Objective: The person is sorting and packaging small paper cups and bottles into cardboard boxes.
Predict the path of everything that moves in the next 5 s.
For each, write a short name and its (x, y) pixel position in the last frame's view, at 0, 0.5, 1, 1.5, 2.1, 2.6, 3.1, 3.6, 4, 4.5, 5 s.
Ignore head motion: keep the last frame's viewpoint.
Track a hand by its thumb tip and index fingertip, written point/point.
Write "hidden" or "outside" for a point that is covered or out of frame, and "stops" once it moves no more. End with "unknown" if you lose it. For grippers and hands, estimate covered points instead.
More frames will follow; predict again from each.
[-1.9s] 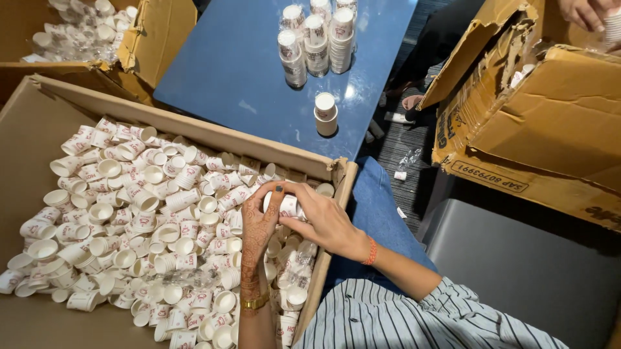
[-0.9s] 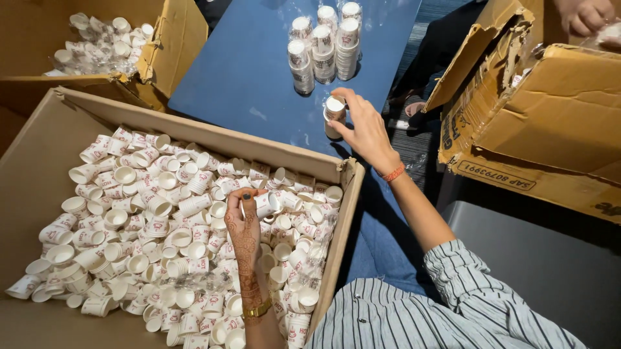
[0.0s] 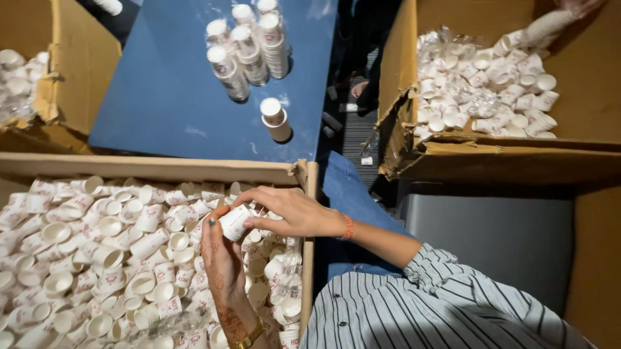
white paper cup with red print: (238, 221) (240, 208) (244, 198) (271, 137) (273, 106) (279, 108) stops
white paper cup with red print: (233, 225) (236, 209) (230, 212) (215, 225) (211, 227) (213, 225) (208, 230) stops
brown cardboard box with flap: hidden hidden hidden hidden hidden (544, 76) (544, 76) (523, 94) (545, 102) (559, 106) (585, 107)
left hand: (212, 220)/(226, 208) (226, 214)/(224, 199) (217, 217)/(218, 203) (205, 230)/(199, 216) (197, 234)/(202, 219) (199, 231)/(202, 216) (190, 235)/(195, 220) (191, 235)/(196, 218) (190, 235)/(196, 217) (192, 235)/(197, 218) (194, 239)/(196, 221)
right hand: (247, 223)/(238, 200) (254, 213)/(245, 190) (255, 203)/(244, 182) (276, 152)/(282, 128) (272, 122)/(269, 105) (307, 130)/(311, 110) (528, 118)/(597, 124) (477, 112)/(480, 105) (490, 117)/(515, 102) (503, 120)/(548, 103) (519, 120)/(583, 102)

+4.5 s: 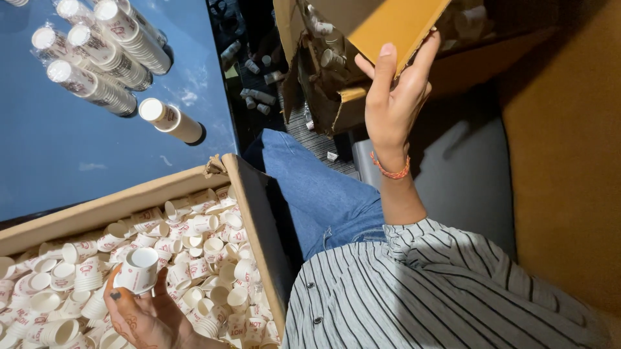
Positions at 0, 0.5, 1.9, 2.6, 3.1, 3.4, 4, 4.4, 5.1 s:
white paper cup with red print: (141, 269) (142, 270) (139, 278) (209, 241) (209, 238) (188, 183) (144, 120) (137, 122) hidden
white paper cup with red print: (137, 274) (138, 277) (137, 285) (205, 246) (201, 250) (190, 244) (184, 242) (179, 228) (139, 118)
brown cardboard box with flap: (393, 29) (378, 37) hidden hidden hidden hidden hidden hidden hidden
left hand: (111, 293)/(117, 268) (116, 296)/(118, 271) (112, 303)/(117, 278) (197, 250)/(199, 236) (194, 260)/(191, 240) (182, 254)/(178, 243) (195, 250)/(172, 240) (209, 247)/(168, 236) (244, 250)/(225, 247)
right hand: (388, 49)/(426, 15) (395, 46)/(448, 5) (329, 83)/(335, 57) (224, 256)/(208, 231) (223, 252)/(202, 222) (209, 187)/(193, 157) (165, 136)/(147, 112) (177, 243)/(156, 216) (135, 134)/(124, 112)

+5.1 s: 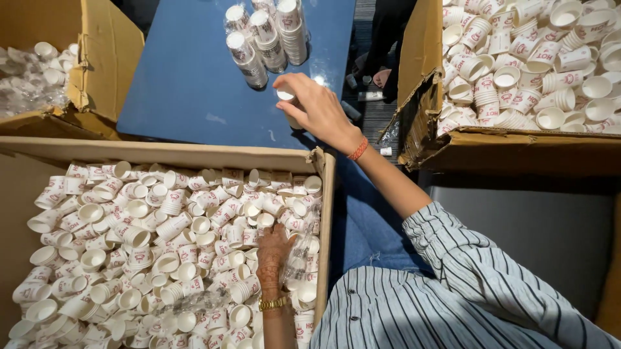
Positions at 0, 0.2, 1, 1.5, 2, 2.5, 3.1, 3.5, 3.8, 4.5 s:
white paper cup with red print: hidden hidden (263, 203) (224, 185) (279, 83) (285, 94) hidden hidden hidden hidden
white paper cup with red print: hidden hidden (281, 202) (272, 189) (296, 180) (299, 177) (288, 103) (282, 105) (282, 110) (286, 108)
left hand: (297, 237)/(280, 228) (290, 239)/(274, 227) (268, 212)/(249, 198) (218, 192)/(213, 185) (291, 87)/(275, 73) (302, 104)/(276, 72) (213, 212)/(200, 208) (242, 238)/(223, 233) stops
right hand: (279, 105)/(279, 85) (284, 119)/(287, 91) (280, 216)/(272, 189) (279, 204)/(274, 169) (289, 193)/(290, 167) (289, 189)/(296, 162) (280, 112)/(293, 81) (278, 120)/(286, 86) (272, 112)/(284, 84) (285, 122)/(281, 91)

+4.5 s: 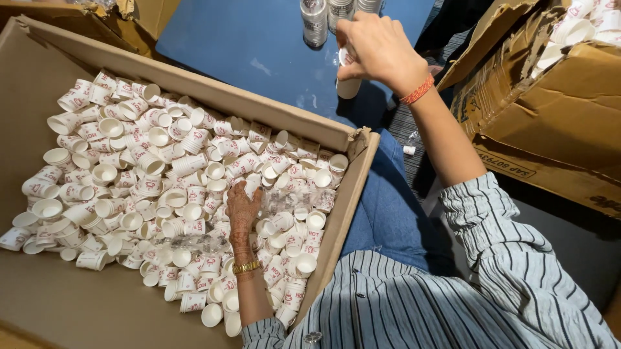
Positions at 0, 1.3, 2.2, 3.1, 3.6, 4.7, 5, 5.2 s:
white paper cup with red print: (347, 56) (352, 31) stops
short stack of nested paper cups: hidden (238, 180) (291, 165) (294, 174) (303, 179) (305, 175) (308, 181) (302, 184)
white paper cup with red print: hidden hidden hidden hidden hidden hidden (253, 170) (282, 182)
left hand: (260, 191)/(243, 182) (253, 177)/(233, 176) (288, 172)/(279, 156) (286, 179)/(274, 161) (306, 186)/(291, 163) (248, 179)/(231, 169) (254, 176)/(253, 170) (288, 194)/(282, 174)
right hand: (340, 73)/(345, 38) (345, 92)/(371, 59) (304, 194)/(302, 149) (303, 188)/(312, 161) (312, 197)/(307, 148) (310, 193)/(303, 157) (307, 200)/(300, 158) (306, 202)/(295, 160)

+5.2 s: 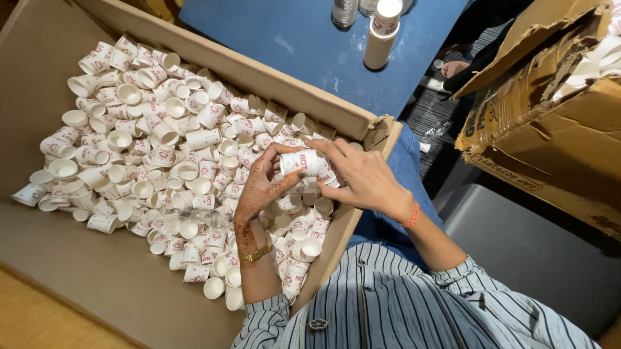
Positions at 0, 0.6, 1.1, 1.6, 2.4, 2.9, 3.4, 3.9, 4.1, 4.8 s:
short stack of nested paper cups: (316, 167) (317, 159) (327, 150) (324, 149) (327, 157) (324, 157) (322, 156) (341, 141) (329, 146) (326, 167)
white paper cup with red print: (296, 163) (305, 154) (269, 145) hidden hidden hidden hidden hidden hidden hidden
left hand: (301, 176)/(296, 155) (312, 165)/(306, 147) (276, 150)/(269, 141) (324, 176)/(314, 147) (329, 196)/(306, 136) (315, 160)/(310, 139) (299, 151)/(299, 138) (315, 171)/(300, 145) (328, 175)/(313, 141) (311, 164)/(312, 149)
right hand: (318, 185)/(312, 141) (319, 178)/(320, 142) (324, 167)/(334, 132) (324, 166)/(335, 128) (326, 177)/(332, 142) (328, 176)/(329, 138) (329, 176)/(330, 135) (332, 160)/(351, 122) (327, 170)/(337, 130) (341, 190)/(338, 144)

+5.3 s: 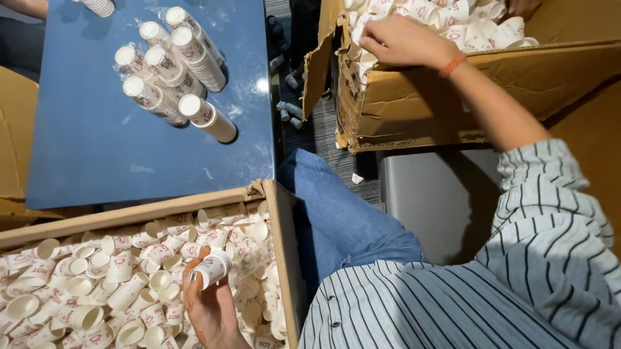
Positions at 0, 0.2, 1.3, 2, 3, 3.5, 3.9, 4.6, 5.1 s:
short stack of nested paper cups: (211, 269) (205, 277) (244, 288) (247, 213) (238, 150) stops
white paper cup with red print: hidden hidden hidden hidden hidden (217, 267) (225, 273) stops
white paper cup with red print: hidden hidden hidden hidden hidden hidden hidden (174, 295) (218, 271)
left hand: (194, 278)/(194, 260) (188, 283)/(192, 266) (232, 272)/(226, 248) (216, 288)/(198, 269) (225, 271)/(208, 278) (215, 274)/(225, 269) (170, 290)/(160, 286) (188, 288)/(170, 294) (240, 279)/(208, 264)
right hand: (362, 42)/(375, 43) (382, 72)/(382, 67) (243, 306)/(227, 268) (236, 236)/(230, 206) (259, 170)/(257, 139) (223, 292)/(205, 258) (230, 286)/(211, 265) (229, 287)/(213, 266) (226, 289)/(231, 271)

